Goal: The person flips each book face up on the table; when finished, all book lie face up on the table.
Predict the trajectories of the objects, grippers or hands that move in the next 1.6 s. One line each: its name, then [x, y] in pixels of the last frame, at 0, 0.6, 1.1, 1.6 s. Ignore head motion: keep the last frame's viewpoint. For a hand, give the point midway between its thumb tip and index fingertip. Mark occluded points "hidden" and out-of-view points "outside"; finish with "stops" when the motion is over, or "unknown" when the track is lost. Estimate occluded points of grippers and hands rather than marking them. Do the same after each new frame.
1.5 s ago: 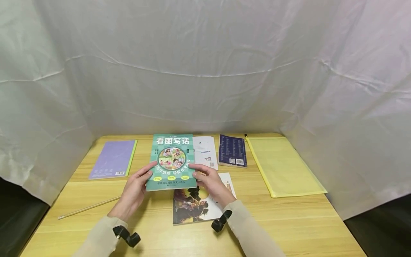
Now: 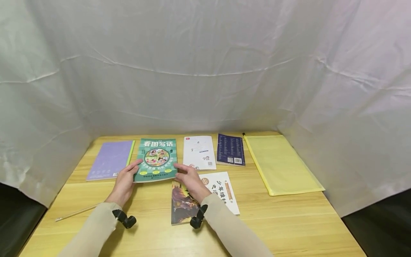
left hand: [141, 162] [143, 159] [145, 159] [160, 152]
right hand: [175, 170] [172, 166] [174, 163] [192, 157]

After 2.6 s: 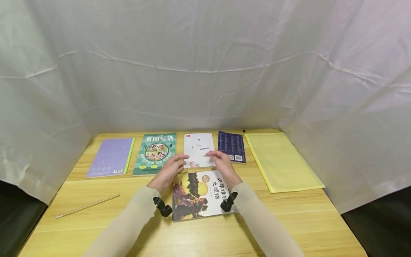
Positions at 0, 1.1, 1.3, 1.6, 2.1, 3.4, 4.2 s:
white book with cartoon figures: [199, 150] [197, 147] [196, 147] [197, 148] [199, 155] [197, 163] [193, 162]
left hand: [188, 159] [185, 158] [184, 159] [183, 160] [182, 163] [172, 161] [166, 159]
right hand: [210, 156] [211, 152] [211, 154] [210, 156] [214, 158] [223, 158] [222, 156]

